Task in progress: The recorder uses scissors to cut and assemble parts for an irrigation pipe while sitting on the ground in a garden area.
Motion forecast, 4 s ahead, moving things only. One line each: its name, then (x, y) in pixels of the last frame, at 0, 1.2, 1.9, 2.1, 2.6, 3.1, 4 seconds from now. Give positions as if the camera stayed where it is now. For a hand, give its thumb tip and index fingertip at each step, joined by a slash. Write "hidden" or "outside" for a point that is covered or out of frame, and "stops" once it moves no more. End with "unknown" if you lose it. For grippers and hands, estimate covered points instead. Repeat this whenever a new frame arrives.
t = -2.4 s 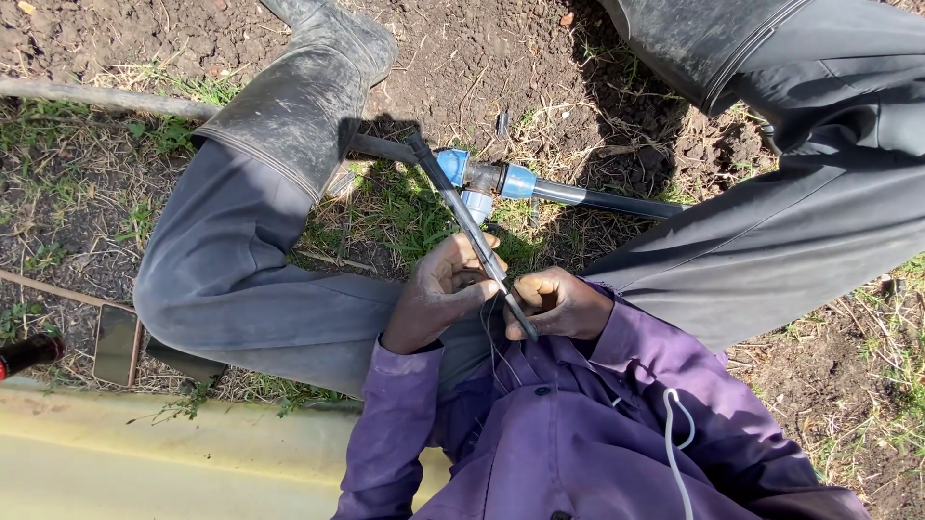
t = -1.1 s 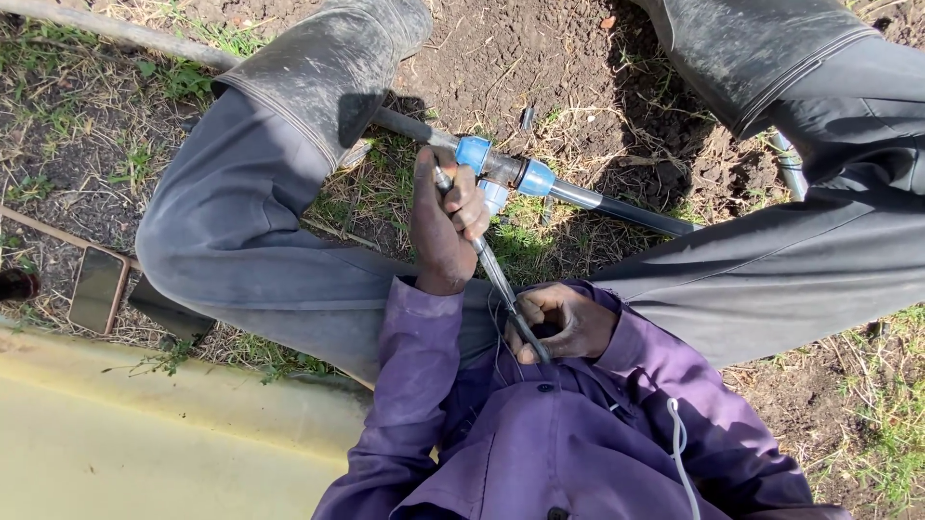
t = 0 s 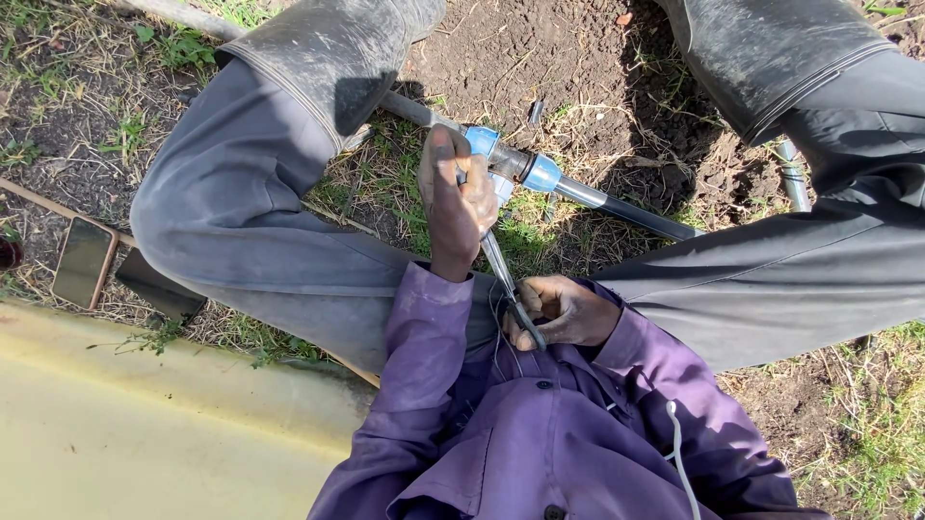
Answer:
scissors with dark handles: (509, 290) (542, 294) (545, 257) (557, 251) (564, 243) (540, 253) (609, 124)
short black drip tape piece: (480, 228) (440, 207) (483, 243) (485, 243) (484, 241) (490, 246) (549, 211)
left hand: (434, 145)/(461, 168) (374, 140)/(394, 152) (426, 152)/(448, 175) (422, 157)/(448, 174) (420, 154)/(444, 178) (461, 156)/(472, 179) (536, 189)/(552, 236)
right hand: (523, 346)/(544, 312) (548, 338)/(563, 319) (514, 297)/(533, 271) (526, 288)/(546, 258) (531, 283)/(553, 232) (516, 293)/(534, 279) (567, 170)/(596, 156)

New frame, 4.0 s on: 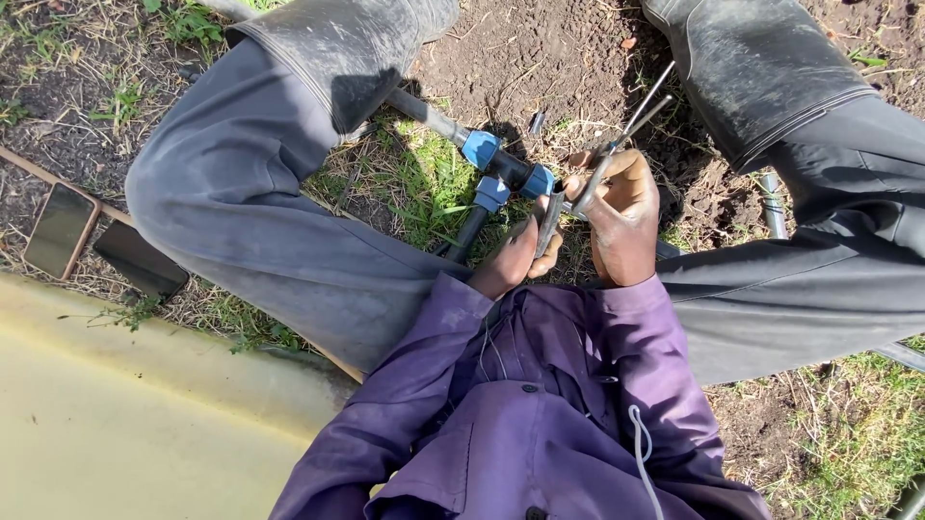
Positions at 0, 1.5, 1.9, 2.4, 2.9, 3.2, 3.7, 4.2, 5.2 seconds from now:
scissors with dark handles: (614, 146) (561, 205) (557, 196) (551, 200) (538, 215) (545, 211) (542, 235) (570, 217) (593, 219)
short black drip tape piece: (548, 225) (523, 255) (526, 244) (525, 241) (518, 258) hidden hidden hidden (555, 230)
left hand: (536, 204)/(548, 250) (534, 237)/(535, 234) (542, 242)/(526, 238) (519, 237)/(523, 205) (513, 249)/(524, 233) (517, 250)/(514, 246) (521, 271)/(534, 259) (548, 238)/(547, 233) (556, 205)/(548, 221)
right hand: (572, 186)/(601, 175) (549, 238)/(570, 224) (544, 242)/(565, 226) (535, 243)/(562, 224) (532, 263)/(555, 237) (534, 259)/(558, 242) (530, 274)/(553, 265) (555, 245)/(577, 242) (572, 244)/(591, 235)

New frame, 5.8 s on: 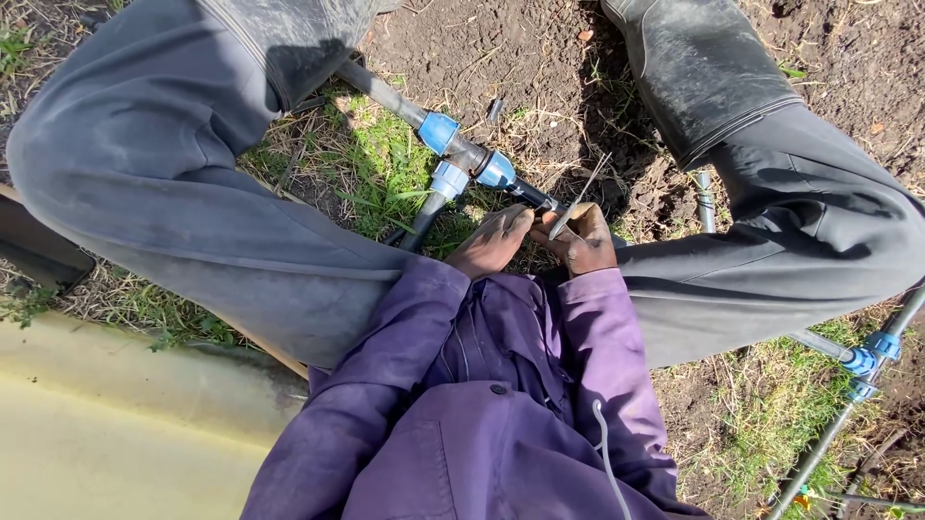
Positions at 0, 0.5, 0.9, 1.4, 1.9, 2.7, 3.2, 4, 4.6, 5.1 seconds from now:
scissors with dark handles: (577, 202) (578, 203) (578, 205) (570, 222) (520, 274) (585, 237) (582, 227) (566, 223) (565, 231) (556, 235)
short black drip tape piece: (543, 211) (545, 207) (521, 212) (479, 219) (483, 238) (546, 273) (540, 274) (531, 275) (531, 273) (530, 265)
left hand: (524, 226)/(530, 216) (540, 213)/(550, 217) (530, 233)/(517, 241) (459, 199)/(483, 240) (482, 221)/(489, 249) (549, 267)/(544, 294) (563, 283)/(536, 320) (537, 272)/(534, 297) (529, 266)/(536, 290) (525, 256)/(528, 268)
right hand: (555, 229)/(568, 217) (558, 224)/(571, 222) (544, 232)/(561, 230) (542, 267)/(557, 263) (498, 325)/(533, 304) (570, 258)/(562, 254) (574, 255)/(568, 250) (561, 256)/(561, 249) (558, 259)/(563, 256) (550, 266)/(555, 263)

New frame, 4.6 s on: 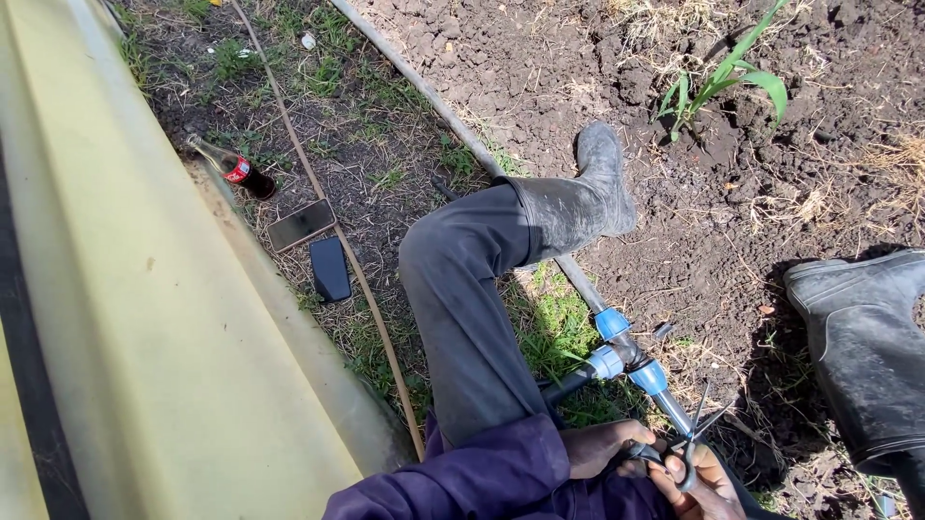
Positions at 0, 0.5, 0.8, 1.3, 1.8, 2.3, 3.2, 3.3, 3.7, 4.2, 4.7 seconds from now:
scissors with dark handles: (691, 436) (679, 437) (684, 439) (686, 434) (686, 446) (667, 453) (623, 443) (610, 436) (607, 426) (605, 410) (599, 409)
short black drip tape piece: (645, 452) (645, 444) (642, 412) (637, 410) (619, 405) (638, 449) (602, 354) (600, 354) (599, 360) (595, 377) (591, 380)
left hand: (648, 434)/(647, 461) (649, 422)/(646, 438) (642, 426)/(635, 422) (652, 419)/(646, 443) (627, 419)/(618, 421) (623, 451)/(618, 457) (580, 341)/(604, 380) (578, 337)/(602, 378) (576, 345)/(604, 385) (570, 365)/(587, 397) (566, 361)/(593, 408)
right hand: (675, 460)/(681, 460) (664, 464)/(670, 465) (665, 455)/(669, 455) (657, 445)/(663, 447) (655, 463)/(655, 460) (642, 480)/(644, 472) (607, 487)/(591, 446) (600, 484)/(578, 446) (625, 471)/(586, 448) (608, 451)/(588, 443) (604, 455)/(580, 431)

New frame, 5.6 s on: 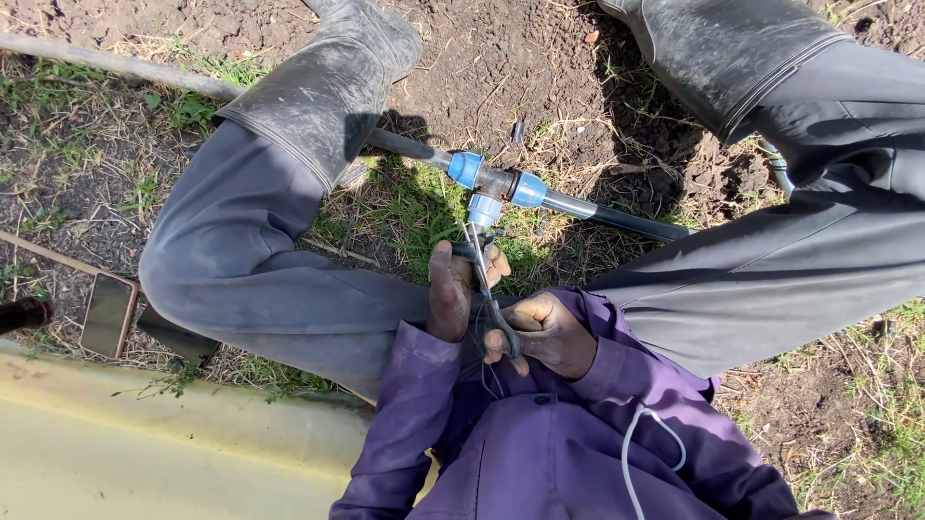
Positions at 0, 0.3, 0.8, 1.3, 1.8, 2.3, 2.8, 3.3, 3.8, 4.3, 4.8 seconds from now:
scissors with dark handles: (487, 293) (490, 297) (497, 293) (497, 294) (505, 290) (506, 295) (510, 294) (516, 289) stops
short black drip tape piece: (474, 253) (481, 258) (493, 267) (493, 264) (504, 268) (500, 258) (511, 265) (513, 264) (505, 257) (523, 245) (532, 251)
left hand: (436, 247)/(492, 263) (455, 251)/(473, 254) (468, 256)/(478, 263) (459, 244)/(475, 250) (477, 254)/(490, 269) (467, 248)/(494, 253) (474, 251)/(498, 265) (482, 256)/(508, 265) (475, 252)/(507, 248) (485, 269)/(512, 261) (481, 265)/(531, 240)
right hand: (499, 337)/(547, 334) (500, 343)/(543, 335) (494, 340)/(541, 331) (493, 335)/(518, 351) (499, 336)/(550, 333) (504, 338)/(555, 344) (505, 338)/(561, 333) (505, 337)/(533, 335) (513, 337)/(520, 345) (509, 348)/(498, 339) (507, 347)/(564, 345)

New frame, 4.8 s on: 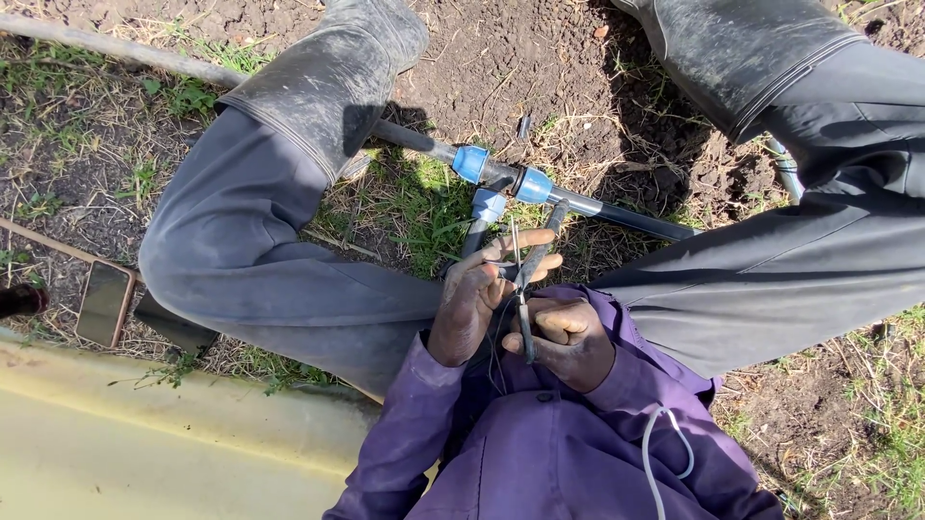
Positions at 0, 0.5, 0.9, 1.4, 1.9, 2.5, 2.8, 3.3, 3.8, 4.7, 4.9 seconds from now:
scissors with dark handles: (519, 283) (535, 291) (592, 233) (589, 219) (579, 238) (538, 282) (532, 288) (520, 292) (520, 293) (534, 299) (534, 296)
short black drip tape piece: (538, 248) (506, 221) (513, 235) (539, 254) (520, 238) (533, 253) (529, 262) (514, 262) (508, 266) (526, 283) (526, 282)
left hand: (486, 262)/(536, 238) (465, 236)/(489, 226) (506, 246)/(499, 227) (533, 263)/(529, 242) (524, 260)/(519, 234) (527, 269)/(519, 254) (527, 278)/(513, 273) (524, 278)/(506, 276) (521, 278)/(501, 283) (545, 313)/(520, 307) (541, 312)/(528, 307)
right hand: (510, 345)/(567, 344) (536, 343)/(515, 348) (565, 270)/(596, 287) (569, 243)/(606, 252) (560, 277)/(593, 280) (525, 330)/(573, 316) (531, 344)/(578, 316) (518, 345)/(568, 307) (517, 339)/(566, 310) (539, 345)/(574, 313) (547, 335)/(584, 312)

